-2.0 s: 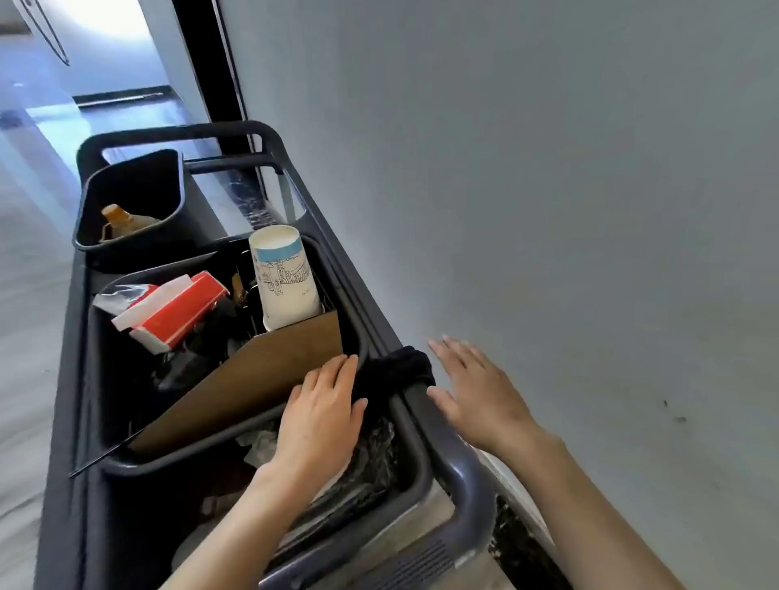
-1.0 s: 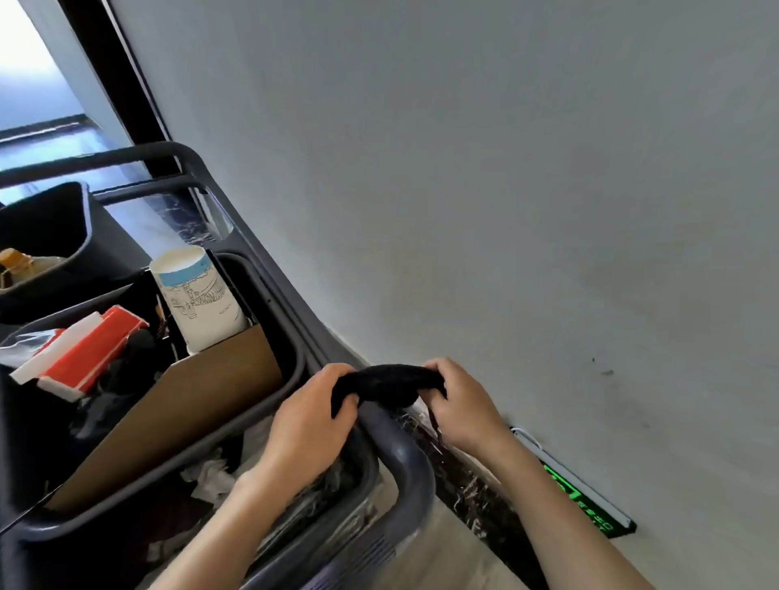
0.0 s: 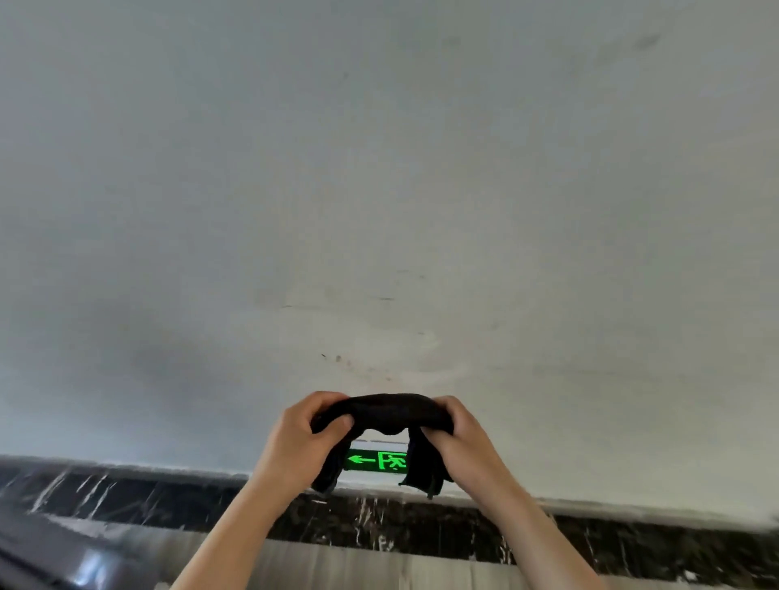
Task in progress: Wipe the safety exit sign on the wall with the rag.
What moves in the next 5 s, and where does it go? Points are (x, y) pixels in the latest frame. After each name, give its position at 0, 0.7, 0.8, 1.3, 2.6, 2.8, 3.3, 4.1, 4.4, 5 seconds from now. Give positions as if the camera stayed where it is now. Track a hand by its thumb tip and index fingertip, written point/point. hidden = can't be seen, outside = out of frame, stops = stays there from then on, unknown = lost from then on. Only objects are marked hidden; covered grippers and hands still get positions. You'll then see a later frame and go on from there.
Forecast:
black rag: (383, 414) (398, 462) (395, 468) (403, 482) (367, 440) (346, 446) (366, 447) (422, 450) (428, 449) (451, 489)
left hand: (349, 419)/(357, 405) (378, 468)/(390, 454) (375, 474)/(388, 458) (348, 440)/(356, 431) (379, 393)/(390, 383) stops
right hand: (422, 422)/(417, 412) (397, 462)/(404, 442) (393, 470)/(399, 449) (405, 484)/(406, 467) (373, 459)/(371, 439) (359, 460)/(349, 434) (378, 472)/(375, 448) (429, 465)/(428, 442) (435, 464)/(436, 444) (450, 494)/(461, 474)

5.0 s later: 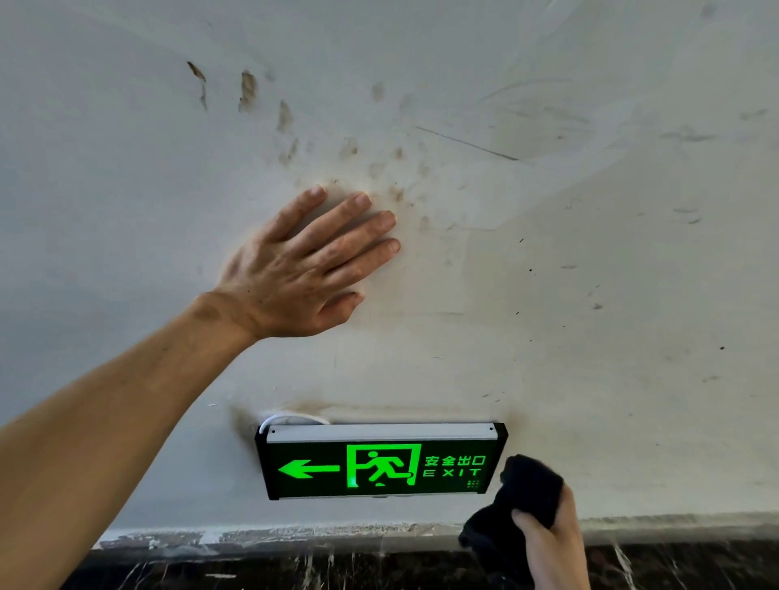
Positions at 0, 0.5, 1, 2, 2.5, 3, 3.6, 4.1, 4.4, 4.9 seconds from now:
black rag: (509, 513) (501, 461) (482, 514) hidden hidden (401, 523) (469, 459) (348, 467) (278, 470) (310, 500)
right hand: (511, 525)/(527, 476) (507, 469)/(514, 433) (499, 511)/(492, 486) unknown

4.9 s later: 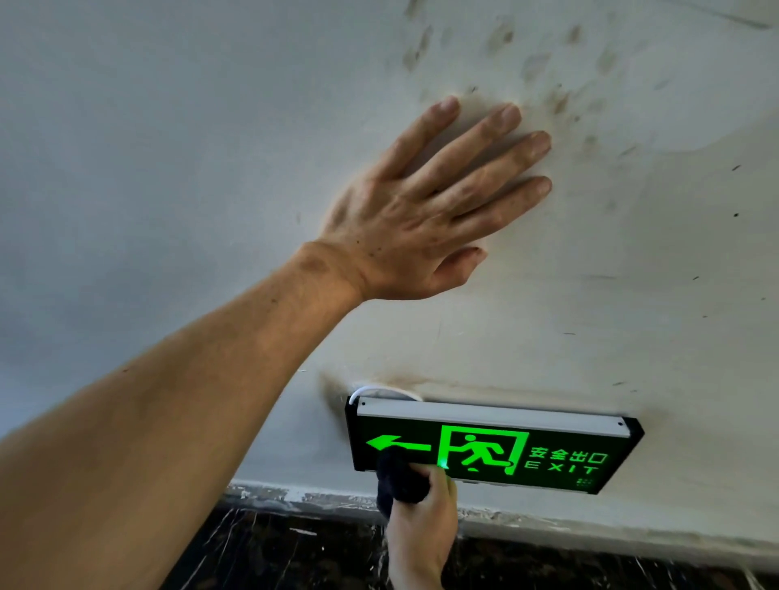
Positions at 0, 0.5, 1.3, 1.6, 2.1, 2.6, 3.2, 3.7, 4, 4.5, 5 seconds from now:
black rag: (399, 478) (551, 505) (584, 477) (595, 478) (627, 441) (483, 457) (287, 429) (338, 403) (336, 410) (340, 452) (346, 475)
left hand: (475, 227)/(535, 152) (477, 223)/(534, 149) (475, 226)/(537, 147) (475, 226)/(542, 143) (545, 307)/(547, 215) (467, 446)/(475, 427) (291, 430)/(266, 407) (341, 428)/(332, 388) (338, 432)/(335, 390) (339, 456)/(348, 427) (336, 487)/(345, 452)
right hand: (399, 483)/(405, 471) (550, 493)/(569, 486) (585, 465)/(607, 448) (597, 466)/(610, 438) (631, 440)/(641, 402) (514, 392)/(527, 337) (520, 242)/(545, 162) (521, 240)/(545, 161) stops

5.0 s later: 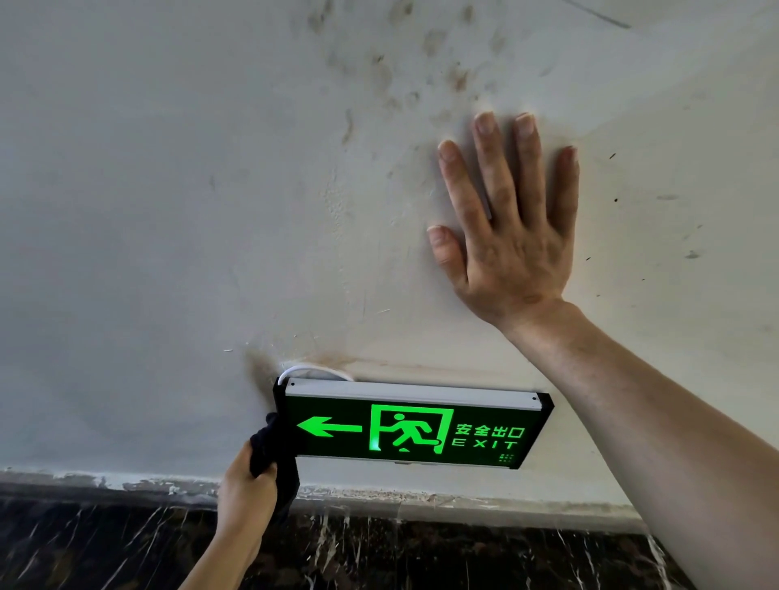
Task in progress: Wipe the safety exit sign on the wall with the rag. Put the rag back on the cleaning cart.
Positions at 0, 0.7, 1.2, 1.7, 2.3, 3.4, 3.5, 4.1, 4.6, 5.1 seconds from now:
black rag: (278, 460) (336, 521) (404, 471) (473, 522) (549, 286) hidden hidden hidden hidden hidden
left hand: (266, 472)/(277, 437) (334, 514)/(338, 499) (401, 430)/(410, 398) (459, 510)/(459, 465) (468, 264)/(461, 264) unknown
right hand: (439, 215)/(458, 135) (441, 213)/(458, 135) (469, 300)/(459, 225) (523, 473)/(518, 444) (654, 283)/(691, 211) unknown

